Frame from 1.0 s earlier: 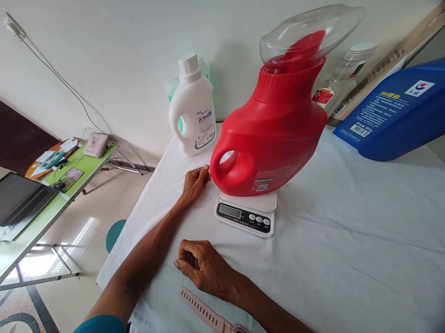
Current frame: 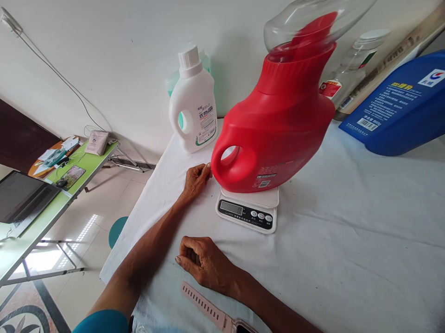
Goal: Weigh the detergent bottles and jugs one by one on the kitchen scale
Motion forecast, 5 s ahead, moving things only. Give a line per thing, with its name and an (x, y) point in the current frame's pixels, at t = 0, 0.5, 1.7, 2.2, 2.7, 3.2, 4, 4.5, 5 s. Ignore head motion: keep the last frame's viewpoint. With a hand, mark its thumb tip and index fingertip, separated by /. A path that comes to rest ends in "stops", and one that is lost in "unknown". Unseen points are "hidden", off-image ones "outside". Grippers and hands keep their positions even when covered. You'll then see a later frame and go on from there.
red detergent jug: (275, 128) (275, 128) (266, 129) (187, 135) (184, 137) (180, 136) stops
dark green pump bottle: hidden hidden (302, 78) (302, 78) (302, 78) (302, 78) (299, 93) (298, 98) (269, 145)
left hand: (211, 162)/(206, 179) (212, 161)/(206, 179) (245, 127)/(217, 153) (172, 132)/(164, 154) (168, 135)/(163, 154) (167, 149)/(159, 151) (208, 164)/(208, 183) (209, 169)/(209, 187) (208, 169)/(209, 187)
right hand: (180, 262)/(187, 263) (180, 262)/(187, 263) (178, 262)/(184, 263) (179, 264)/(185, 265) (179, 266)/(185, 266) (205, 253)/(222, 257) unknown

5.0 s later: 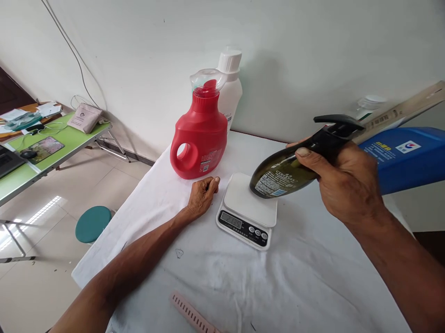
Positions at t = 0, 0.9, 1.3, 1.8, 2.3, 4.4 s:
dark green pump bottle: (292, 168) (289, 173) (286, 171) (286, 171) (286, 171) (242, 120)
right hand: (292, 151)/(289, 148) (309, 161)/(305, 152) (324, 219)/(302, 220) (317, 214)/(295, 218) (318, 215)/(294, 219) (240, 105)/(247, 101)

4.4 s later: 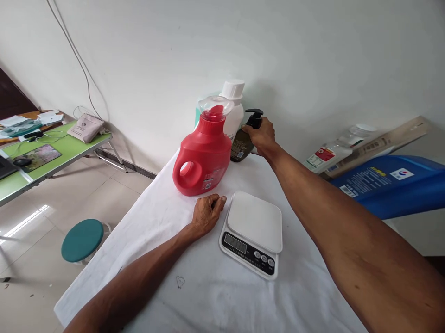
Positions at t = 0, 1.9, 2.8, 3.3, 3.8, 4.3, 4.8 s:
clear bottle with red label: (334, 153) hidden (281, 196) stops

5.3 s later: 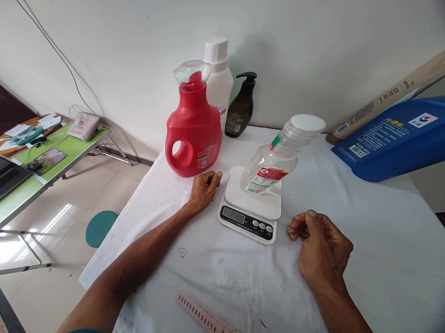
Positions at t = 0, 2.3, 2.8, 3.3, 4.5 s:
blue shampoo bottle: (398, 140) (398, 140) (433, 135) hidden (301, 162)
right hand: (303, 210)/(296, 222) (372, 140)/outside (405, 123)/outside unknown

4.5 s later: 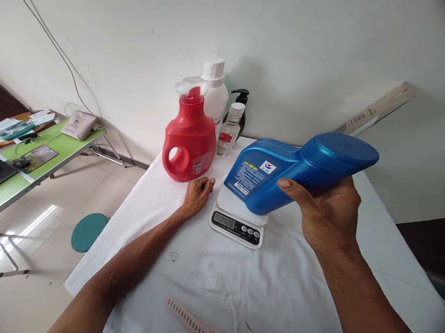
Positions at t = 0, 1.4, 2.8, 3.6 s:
blue shampoo bottle: (285, 173) (286, 174) (286, 174) (297, 162)
right hand: (285, 176)/(301, 170) (319, 209)/(295, 217) (318, 210)/(293, 217) (282, 155)/(308, 148)

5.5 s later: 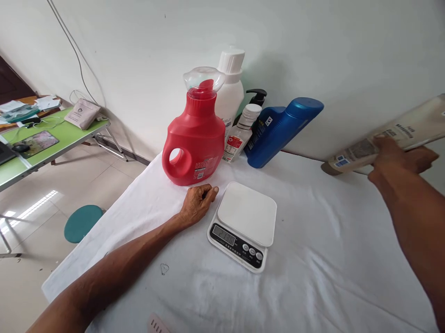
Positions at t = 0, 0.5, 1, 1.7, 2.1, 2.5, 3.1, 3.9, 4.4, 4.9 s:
champagne squeeze tube: (389, 142) (378, 147) (321, 156) (312, 166) (310, 163) (310, 163) (310, 163) (310, 163) (307, 164) (308, 131)
right hand: (376, 127)/(391, 144) (366, 131)/(386, 148) (281, 174)/(286, 176) (285, 194)/(289, 185) (336, 244)/(305, 237) (324, 237)/(297, 234) (322, 237)/(296, 233) (350, 242)/(325, 235) (291, 185)/(308, 176) (296, 137)/(312, 153)

